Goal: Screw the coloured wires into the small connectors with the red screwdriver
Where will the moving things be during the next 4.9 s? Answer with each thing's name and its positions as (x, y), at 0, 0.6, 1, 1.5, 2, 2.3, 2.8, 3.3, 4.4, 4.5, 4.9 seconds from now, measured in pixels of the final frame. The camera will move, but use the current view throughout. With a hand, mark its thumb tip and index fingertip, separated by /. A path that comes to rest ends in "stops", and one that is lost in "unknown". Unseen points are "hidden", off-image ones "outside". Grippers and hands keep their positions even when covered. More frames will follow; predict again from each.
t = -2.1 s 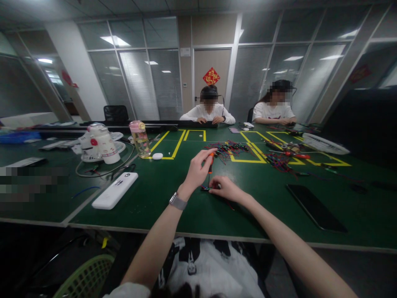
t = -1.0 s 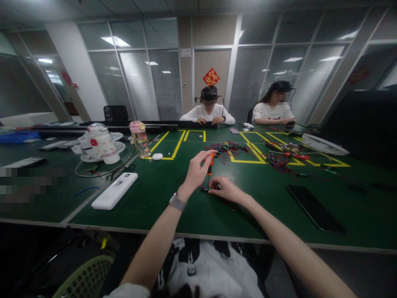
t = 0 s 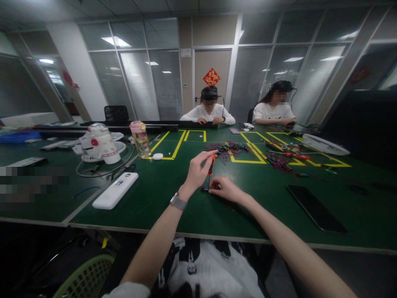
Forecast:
left hand: (212, 157)/(220, 153) (214, 158)/(217, 153) (210, 156)/(215, 152) (213, 156)/(218, 153) (215, 159)/(218, 151) (213, 158)/(217, 150) (216, 160)/(219, 151) (216, 160)/(218, 152) (217, 161)/(222, 151) (220, 163)/(222, 154) (216, 160)/(220, 152)

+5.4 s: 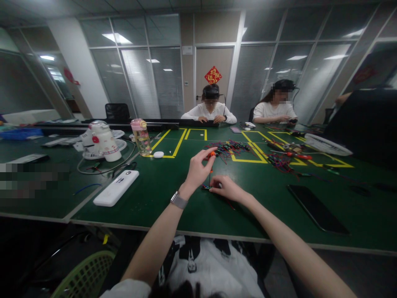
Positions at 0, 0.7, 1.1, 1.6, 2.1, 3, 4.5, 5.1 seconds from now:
red and black screwdriver: (212, 166) (210, 165) (209, 165) (209, 165) (209, 165) (202, 159) stops
left hand: (214, 157)/(218, 149) (213, 156)/(216, 148) (212, 155)/(215, 148) (212, 155)/(214, 148) (212, 157)/(213, 147) (203, 149)/(200, 140) stops
right hand: (211, 190)/(211, 189) (211, 190)/(211, 189) (211, 190)/(211, 189) (211, 190)/(211, 189) (211, 191)/(211, 189) (210, 189)/(211, 188) (212, 181)/(210, 183) (209, 181)/(208, 178)

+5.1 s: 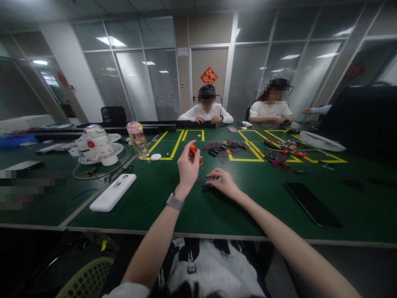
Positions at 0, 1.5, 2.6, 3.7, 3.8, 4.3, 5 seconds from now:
red and black screwdriver: (198, 160) (198, 160) (199, 160) (201, 161) (201, 161) (202, 162) (206, 165)
small connector with coloured wires: (207, 185) (209, 187) (208, 158) hidden hidden hidden hidden
left hand: (199, 151)/(196, 141) (199, 151)/(196, 141) (200, 152)/(197, 142) (203, 154)/(200, 144) (203, 154)/(200, 144) (203, 154)/(201, 144) (209, 158)/(208, 146)
right hand: (207, 182)/(206, 178) (211, 190)/(207, 185) (209, 160)/(210, 159) (209, 154)/(211, 154) (209, 154)/(211, 153) (220, 144)/(223, 144) (312, 172)/(299, 169)

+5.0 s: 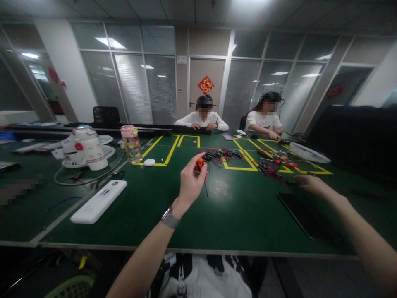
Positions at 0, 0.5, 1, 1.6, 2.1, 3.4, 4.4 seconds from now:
red and black screwdriver: (203, 174) (203, 174) (204, 173) (204, 173) (207, 177) (201, 181) (202, 183)
small connector with coloured wires: (293, 184) (292, 184) (255, 182) (201, 202) stops
left hand: (206, 166)/(205, 155) (206, 167)/(206, 155) (204, 165)/(198, 150) (207, 167)/(206, 156) (211, 172)/(213, 163) (200, 169)/(205, 167) (203, 170)/(207, 167)
right hand: (303, 183)/(291, 180) (299, 186)/(293, 185) (259, 185)/(254, 183) (203, 207)/(200, 204) stops

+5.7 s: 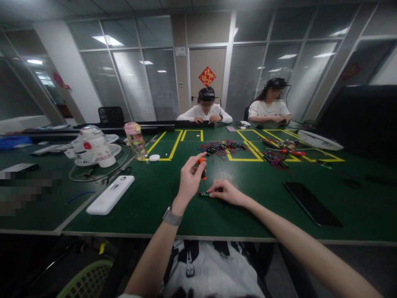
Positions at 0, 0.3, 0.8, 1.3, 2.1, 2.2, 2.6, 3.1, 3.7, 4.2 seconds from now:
left hand: (205, 163)/(207, 154) (207, 164)/(208, 155) (207, 164)/(210, 156) (207, 166)/(209, 156) (209, 170)/(214, 155) (211, 171)/(216, 157) (207, 166)/(210, 157) (210, 167)/(214, 162) (209, 167)/(214, 161) (209, 167)/(210, 161)

